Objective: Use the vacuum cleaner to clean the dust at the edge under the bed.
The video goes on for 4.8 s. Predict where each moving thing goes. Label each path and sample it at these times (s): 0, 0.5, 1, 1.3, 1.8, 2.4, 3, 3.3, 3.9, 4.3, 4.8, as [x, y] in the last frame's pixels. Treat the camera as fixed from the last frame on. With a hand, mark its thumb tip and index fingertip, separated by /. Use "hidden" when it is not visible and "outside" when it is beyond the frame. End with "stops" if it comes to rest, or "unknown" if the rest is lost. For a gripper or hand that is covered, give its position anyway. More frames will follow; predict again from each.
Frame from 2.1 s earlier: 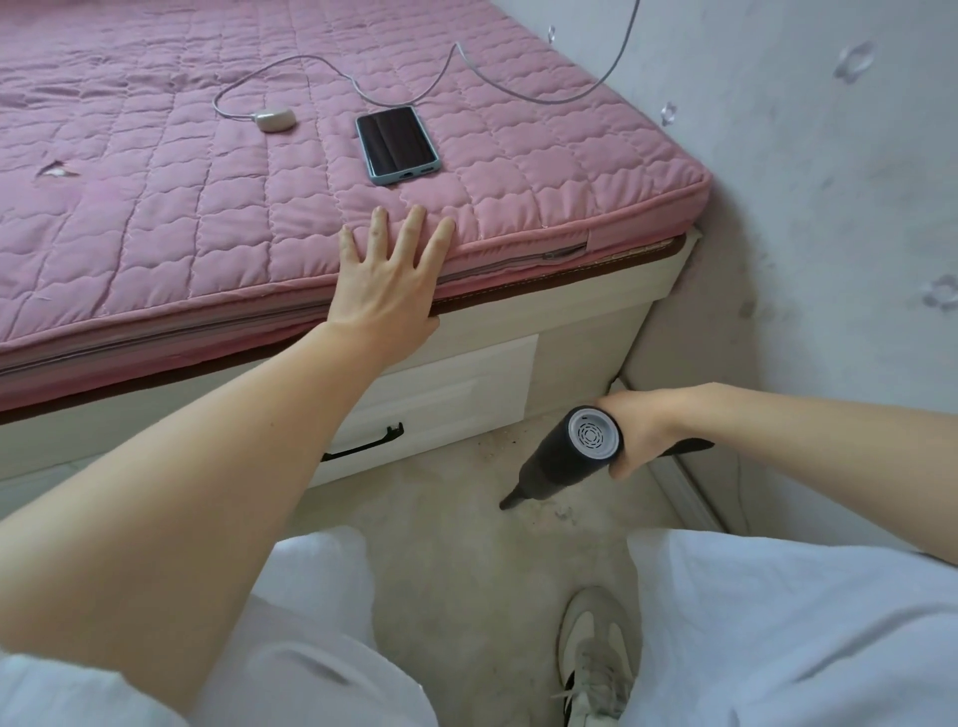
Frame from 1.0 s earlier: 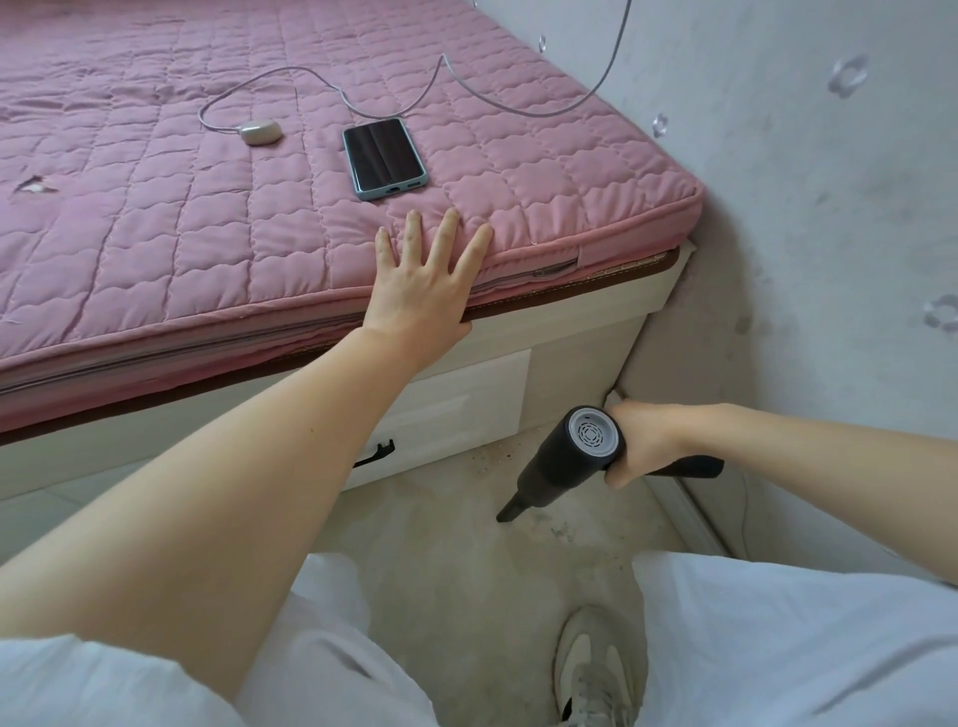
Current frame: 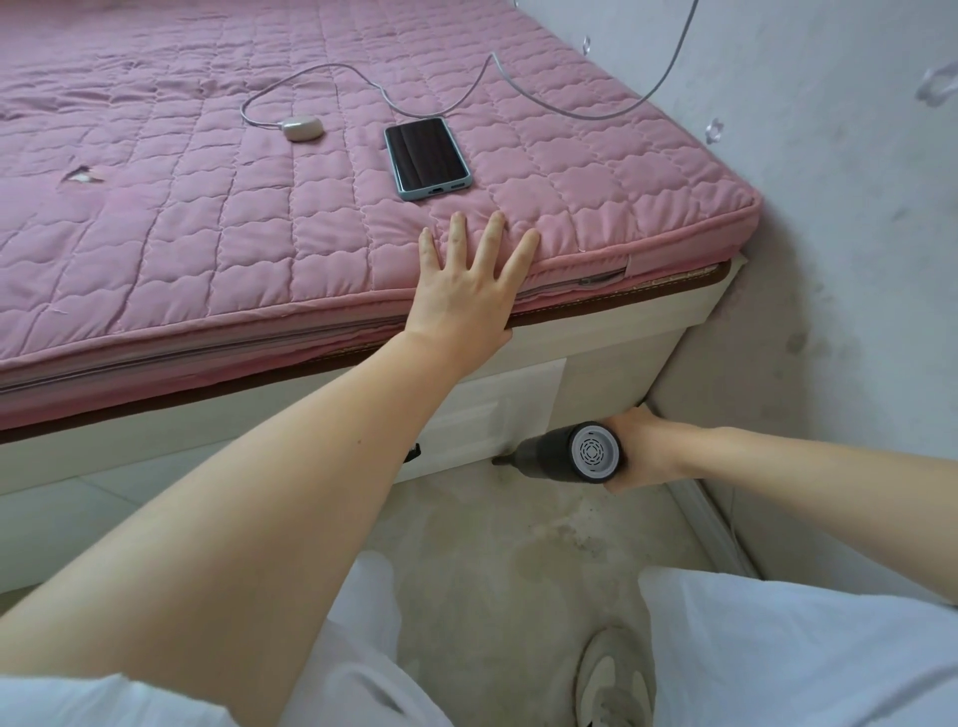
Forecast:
black handheld vacuum cleaner: [566, 454] [570, 458] [596, 471] [617, 484] [615, 467] [580, 457] [576, 458] [582, 455] [596, 456] [593, 458] [622, 472]
right hand: [604, 482]/[587, 458] [612, 484]/[603, 463] [642, 494]/[633, 466] [661, 507]/[645, 480] [659, 490]/[654, 465] [621, 483]/[613, 463] [616, 486]/[600, 462] [623, 481]/[605, 461] [637, 480]/[637, 463] [635, 482]/[634, 465] [662, 493]/[658, 466]

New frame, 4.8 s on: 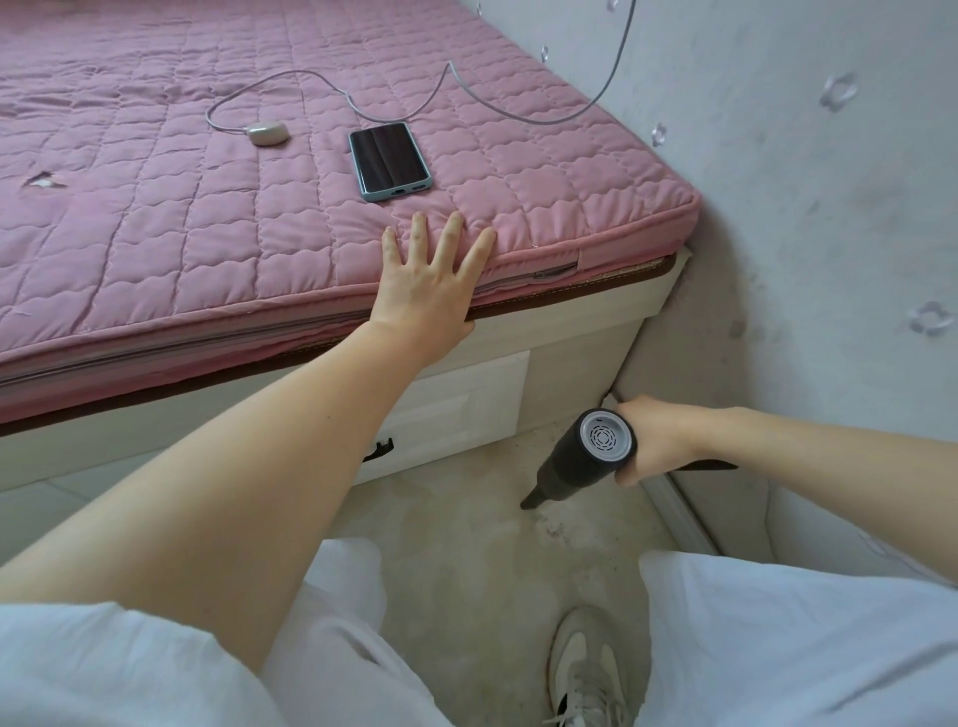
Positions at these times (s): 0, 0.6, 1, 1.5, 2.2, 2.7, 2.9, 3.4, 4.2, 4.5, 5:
black handheld vacuum cleaner: [582, 454] [582, 454] [599, 468] [598, 463] [592, 459] [579, 449] [570, 442] [561, 438] [586, 444] [589, 441] [587, 432]
left hand: [475, 315]/[483, 219] [471, 319]/[489, 221] [482, 315]/[508, 218] [496, 312]/[518, 215] [492, 303]/[519, 214] [507, 308]/[523, 210] [508, 308]/[524, 211] [511, 310]/[528, 211] [509, 310]/[528, 211] [500, 303]/[526, 212] [487, 298]/[522, 220]
right hand: [618, 472]/[615, 448] [621, 474]/[623, 451] [641, 486]/[633, 464] [641, 484]/[633, 461] [636, 482]/[625, 457] [620, 471]/[608, 449] [605, 461]/[587, 438] [594, 463]/[579, 435] [624, 465]/[631, 446] [623, 464]/[623, 444] [619, 456]/[622, 439]

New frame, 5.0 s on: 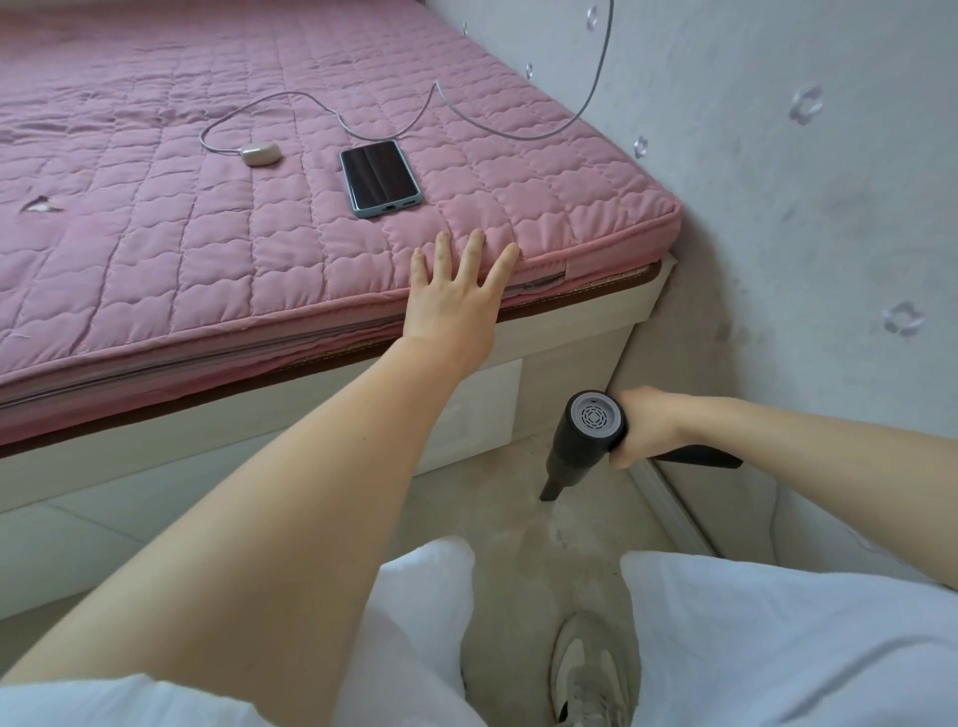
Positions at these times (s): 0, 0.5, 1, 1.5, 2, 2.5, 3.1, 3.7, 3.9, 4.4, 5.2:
black handheld vacuum cleaner: [581, 438] [584, 411] [594, 407] [607, 409] [625, 410] [641, 405] [652, 402] [654, 406] [657, 407] [644, 416] [620, 425]
left hand: [478, 309]/[510, 233] [488, 311]/[513, 230] [494, 312]/[519, 222] [508, 313]/[531, 220] [516, 311]/[543, 218] [525, 306]/[549, 215] [524, 309]/[548, 218] [522, 309]/[548, 218] [518, 309]/[547, 219] [510, 304]/[544, 224] [503, 305]/[540, 227]
right hand: [612, 461]/[615, 444] [600, 445]/[596, 435] [597, 454]/[603, 449] [610, 453]/[613, 443] [625, 453]/[630, 443] [638, 448]/[642, 435] [647, 439]/[655, 427] [652, 447]/[657, 436] [655, 450]/[665, 444] [646, 458]/[653, 449] [623, 469]/[625, 453]

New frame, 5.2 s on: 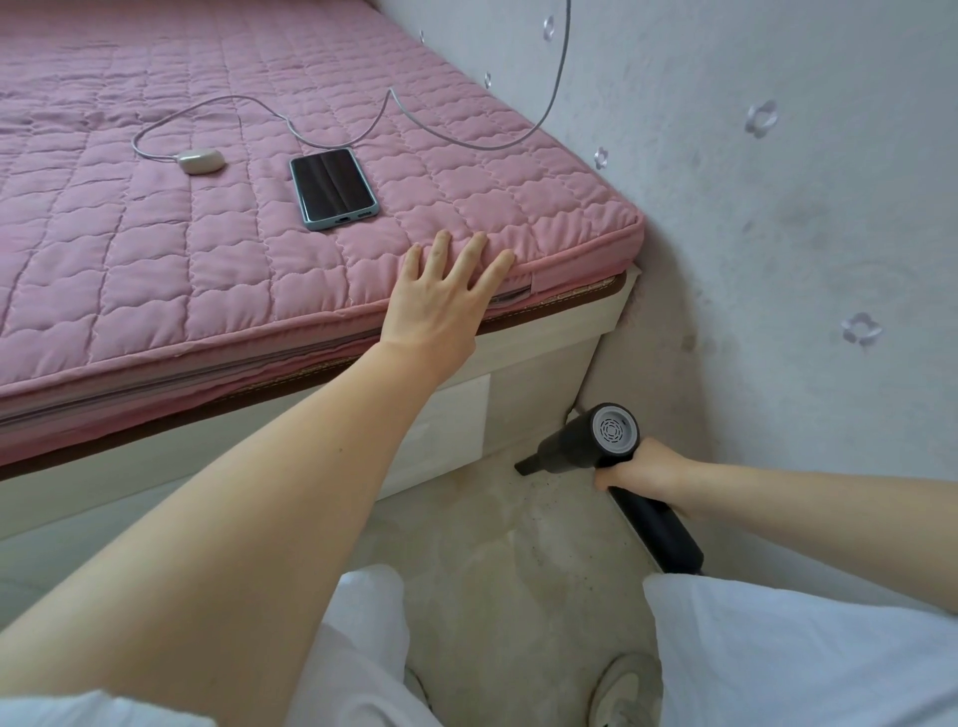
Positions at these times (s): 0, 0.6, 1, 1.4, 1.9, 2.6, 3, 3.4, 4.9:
black handheld vacuum cleaner: [591, 439] [574, 452] [582, 450] [620, 446] [633, 440] [652, 445] [645, 457] [625, 470] [605, 482]
right hand: [596, 485]/[597, 469] [585, 497]/[581, 479] [598, 497]/[596, 483] [633, 493]/[633, 479] [640, 488]/[648, 478] [660, 490]/[668, 483] [658, 506]/[670, 498] [642, 520]/[644, 506] [636, 521]/[628, 495]

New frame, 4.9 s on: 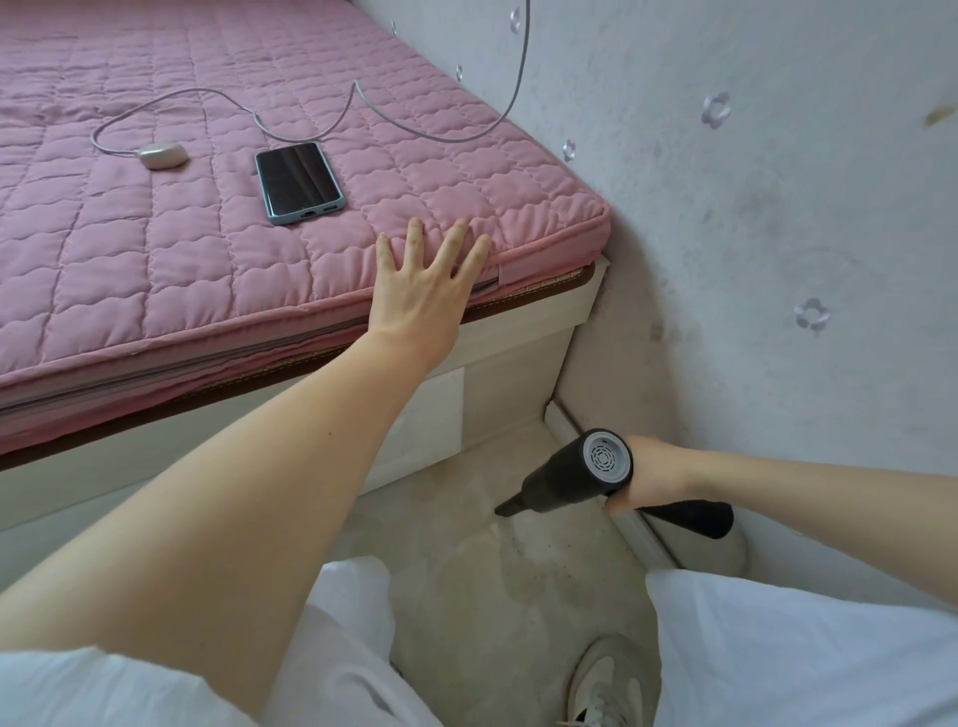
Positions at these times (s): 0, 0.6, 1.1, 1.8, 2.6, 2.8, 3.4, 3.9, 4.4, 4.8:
black handheld vacuum cleaner: [578, 471] [589, 472] [587, 452] [629, 468] [652, 493] [657, 503] [660, 484] [662, 482] [688, 505] [685, 536]
left hand: [449, 310]/[482, 223] [444, 307]/[479, 228] [443, 304]/[479, 228] [447, 309]/[478, 230] [495, 302]/[501, 228] [503, 302]/[503, 227] [507, 304]/[507, 226] [503, 306]/[507, 229] stops
right hand: [607, 508]/[600, 483] [624, 512]/[618, 490] [608, 494]/[607, 479] [635, 509]/[645, 508] [646, 528]/[670, 541] [663, 543]/[676, 543] [669, 517]/[684, 521] [672, 517]/[689, 520] [695, 542]/[720, 550] [696, 579]/[718, 580]

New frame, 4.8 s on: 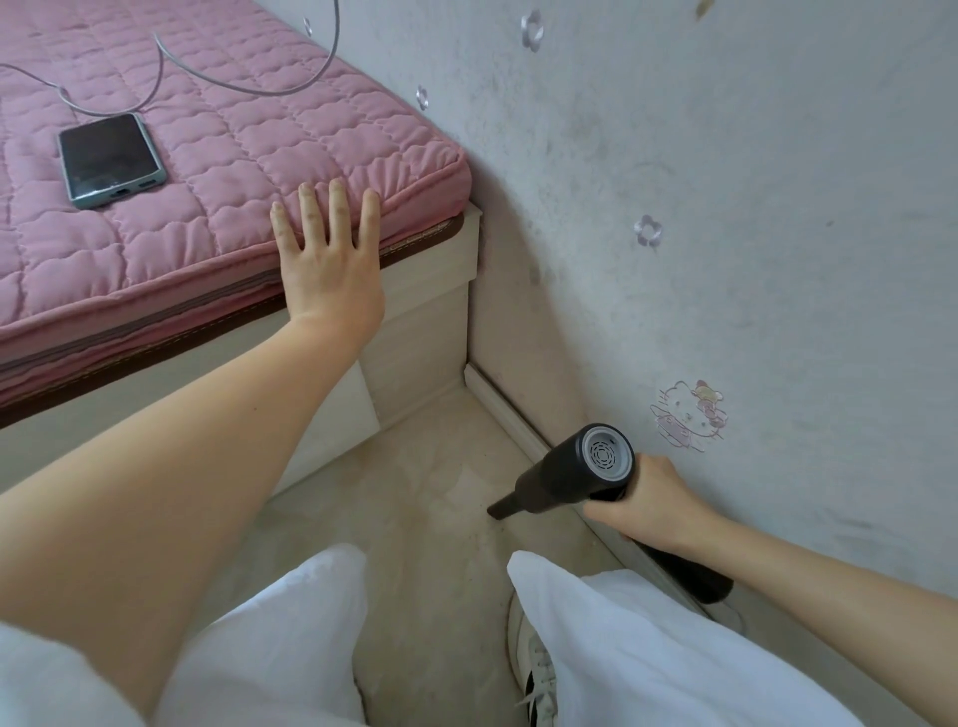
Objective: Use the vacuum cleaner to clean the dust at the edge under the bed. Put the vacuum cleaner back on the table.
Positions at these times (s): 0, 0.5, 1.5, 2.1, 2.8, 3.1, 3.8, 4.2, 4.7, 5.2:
black handheld vacuum cleaner: [578, 468] [565, 475] [550, 455] [550, 427] [532, 410] [518, 392] [556, 349] [446, 213] [211, 0] hidden
left hand: [364, 269]/[362, 185] [365, 270]/[362, 183] [365, 271]/[361, 185] [363, 270]/[362, 183] [365, 270]/[362, 184] [367, 272]/[362, 185] [396, 391]/[415, 258] [347, 285]/[342, 190] [132, 104]/[109, 25] unknown
right hand: [590, 506]/[609, 502] [584, 512]/[588, 497] [568, 493]/[573, 481] [562, 466]/[576, 463] [540, 443]/[555, 447] [526, 423]/[543, 427] [554, 420]/[550, 411] [445, 276]/[442, 286] [215, 76]/[249, 58] unknown

